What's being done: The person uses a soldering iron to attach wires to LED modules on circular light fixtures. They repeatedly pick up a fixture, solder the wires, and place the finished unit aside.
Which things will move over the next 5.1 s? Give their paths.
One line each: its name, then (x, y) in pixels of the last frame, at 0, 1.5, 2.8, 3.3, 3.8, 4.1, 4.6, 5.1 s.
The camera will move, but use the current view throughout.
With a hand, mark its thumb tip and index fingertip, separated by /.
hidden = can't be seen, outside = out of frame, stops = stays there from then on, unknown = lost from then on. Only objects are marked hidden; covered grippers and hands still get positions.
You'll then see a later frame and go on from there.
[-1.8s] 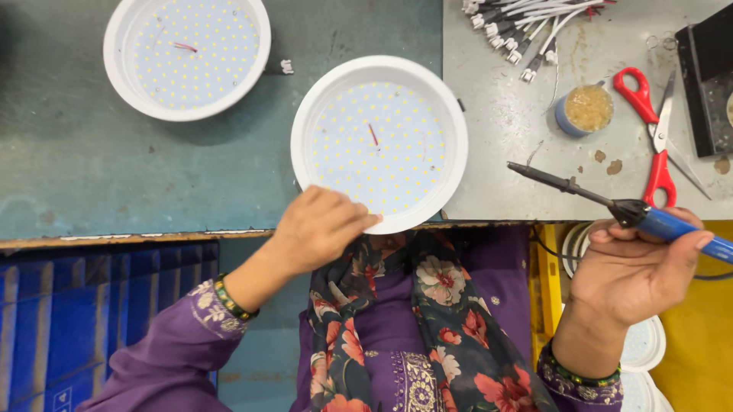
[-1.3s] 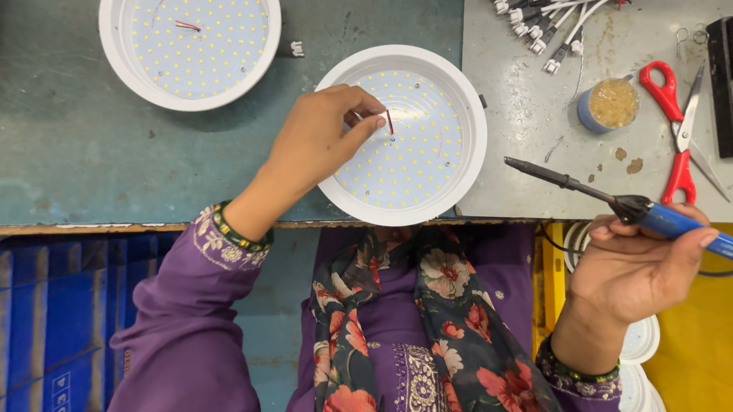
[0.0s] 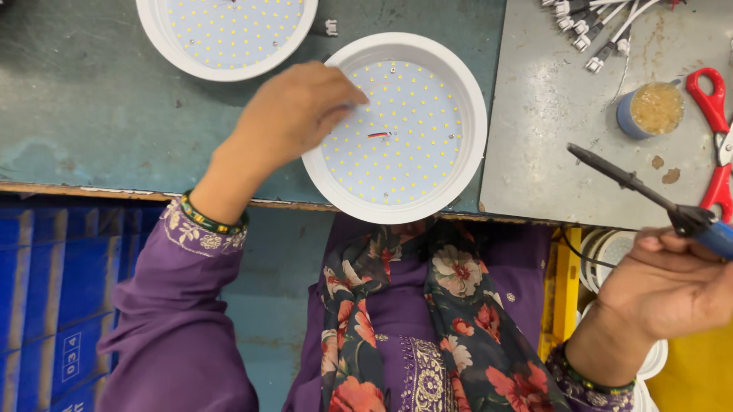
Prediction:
blue-handled soldering iron: (685, 219) (562, 44) (535, 145) (529, 147) (528, 147) (523, 148) (525, 146) (537, 135)
round white LED fixture: (393, 127) (400, 124) (404, 148) (408, 148) (418, 148) (419, 149) (414, 148) (399, 150)
left hand: (351, 115)/(363, 98) (388, 129)/(372, 108) (383, 161)/(369, 126) (398, 158)/(391, 157) (394, 164)/(387, 163) (401, 159)/(399, 154) (408, 159)/(403, 151) (396, 162)/(401, 153)
right hand: outside/(686, 254) (639, 87)/(597, 49) (580, 178)/(542, 159) (578, 178)/(544, 162) (579, 175)/(545, 161) (577, 174)/(545, 158) (576, 172)/(540, 159) (585, 165)/(543, 152)

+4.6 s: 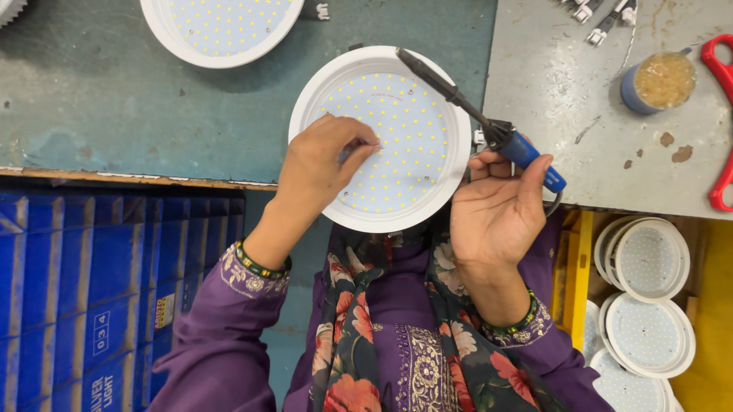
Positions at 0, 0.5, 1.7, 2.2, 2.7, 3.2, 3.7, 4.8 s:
blue-handled soldering iron: (497, 134) (512, 121) (538, 182) (479, 197) (470, 195) (461, 193) (488, 199) (642, 212)
round white LED fixture: (379, 138) (364, 141) (366, 141) (366, 141) (366, 141) (366, 141) (366, 141) (345, 130)
left hand: (376, 149)/(370, 141) (364, 153)/(367, 144) (357, 154)/(351, 145) (364, 153)/(355, 146) (361, 153)/(353, 149) (362, 156)/(355, 149) (358, 161)/(353, 150) (289, 101)/(273, 73)
right hand: (552, 161)/(512, 149) (563, 154)/(518, 141) (599, 217)/(597, 187) (514, 233)/(540, 200) (504, 227)/(529, 194) (485, 229)/(518, 193) (519, 224)/(546, 192) (715, 266)/(677, 231)

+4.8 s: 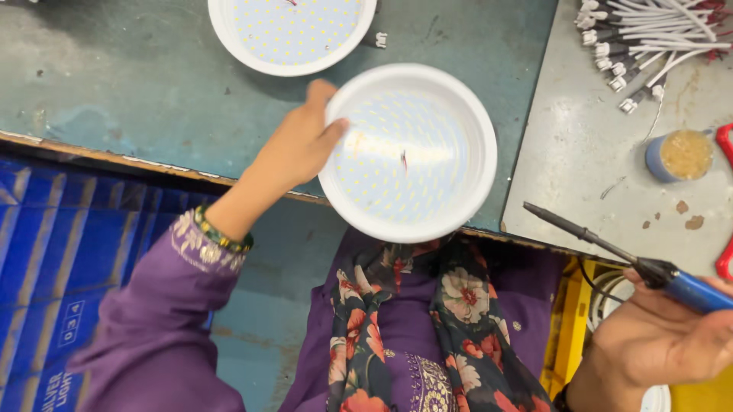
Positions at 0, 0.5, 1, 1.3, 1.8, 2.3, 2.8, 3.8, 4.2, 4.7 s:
blue-handled soldering iron: (653, 272) (656, 271) (651, 273) (658, 270) (659, 274) (637, 254) (647, 248) (667, 249) (677, 259) (621, 246)
round white LED fixture: (407, 152) (466, 128) (466, 128) (466, 128) (466, 128) (466, 128) (466, 128) (449, 166) stops
left hand: (353, 117)/(344, 91) (430, 143)/(442, 118) (460, 147)/(448, 139) (443, 150)/(444, 141) (459, 145)/(458, 136) (447, 154)/(449, 143) (451, 156)/(455, 145) (448, 184)/(450, 175) (439, 178)/(442, 169) (428, 186)/(446, 174)
right hand: (718, 329)/(682, 295) (714, 333)/(677, 299) (715, 335)/(673, 298) (719, 336)/(673, 297) (721, 339)/(670, 297) (707, 323)/(651, 283) (710, 314)/(647, 274) (724, 318)/(649, 283) outside/(663, 296) (698, 299)/(648, 263)

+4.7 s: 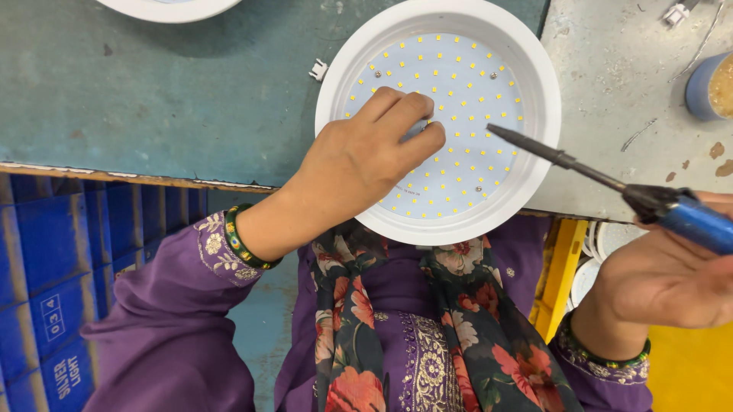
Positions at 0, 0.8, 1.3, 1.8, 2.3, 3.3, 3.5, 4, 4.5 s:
blue-handled soldering iron: (647, 201) (580, 196) (570, 192) (566, 193) (566, 192) (562, 194) (561, 196) (581, 200) (577, 207)
left hand: (411, 147)/(434, 132) (405, 147)/(424, 131) (407, 145)/(424, 132) (407, 144)/(423, 131) (409, 144)/(426, 131) (405, 143)/(421, 129) stops
right hand: outside/(677, 220) (674, 250)/(672, 208) (670, 251)/(671, 207) (668, 252)/(671, 204) (666, 257)/(676, 208) (661, 249)/(665, 206) (663, 250)/(665, 207) (680, 263)/(675, 216) (664, 262)/(671, 228)

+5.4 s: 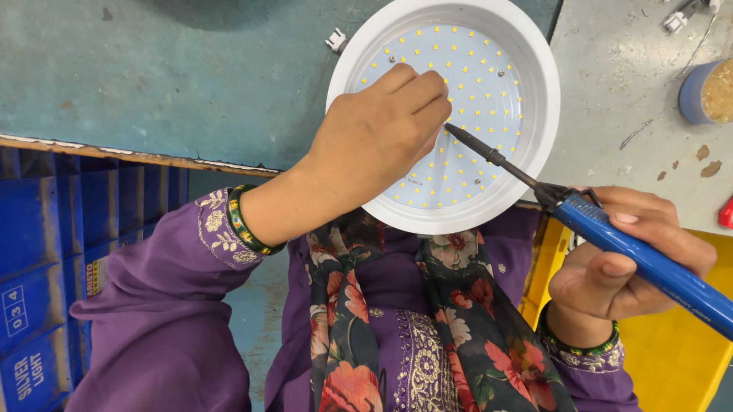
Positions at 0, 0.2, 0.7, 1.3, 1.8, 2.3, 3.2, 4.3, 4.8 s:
blue-handled soldering iron: (561, 204) (561, 203) (583, 206) (582, 190) (582, 206) (573, 209) (558, 210) (699, 160) (707, 189)
round white LED fixture: (443, 112) (443, 112) (443, 112) (443, 112) (443, 112) (443, 112) (443, 112) (449, 137) outside
left hand: (430, 126)/(436, 116) (429, 126)/(437, 116) (424, 125)/(436, 115) (426, 122)/(437, 114) (425, 125)/(436, 115) (428, 123)/(438, 115) (426, 123)/(437, 115) (382, 210)/(405, 205) outside
right hand: (615, 261)/(641, 224) (613, 260)/(640, 222) (657, 270)/(669, 232) (663, 236)/(671, 207) (661, 260)/(672, 228) (639, 262)/(654, 229) (609, 267)/(632, 230) outside/(699, 230) outside/(723, 211)

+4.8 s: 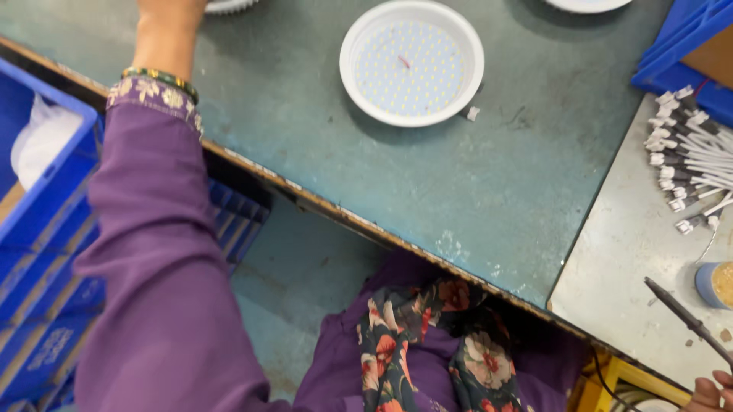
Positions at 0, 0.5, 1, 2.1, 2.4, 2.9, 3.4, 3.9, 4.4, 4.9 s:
blue-handled soldering iron: (708, 336) (717, 351) (717, 378) (713, 366) (700, 347) (640, 295) (633, 297) (666, 321) (659, 323) (633, 297)
round white LED fixture: (349, 103) outside hidden hidden hidden hidden hidden hidden hidden hidden
round white LED fixture: (411, 63) (411, 63) (510, 169) (501, 196) stops
left hand: (207, 13)/(207, 10) (330, 46)/(325, 5) (407, 219)/(445, 217) (478, 206)/(479, 193) (477, 202)/(477, 193) (475, 210)/(482, 201) (481, 211)/(490, 197) (473, 203)/(477, 195) (478, 207)/(483, 200) (470, 210)/(478, 205)
right hand: outside/(727, 361) outside/(711, 376) outside/(727, 409) outside/(705, 401) outside/(711, 377) (724, 356)/(701, 320) (720, 355)/(690, 321) outside/(708, 341) outside/(698, 341) (708, 351)/(665, 314)

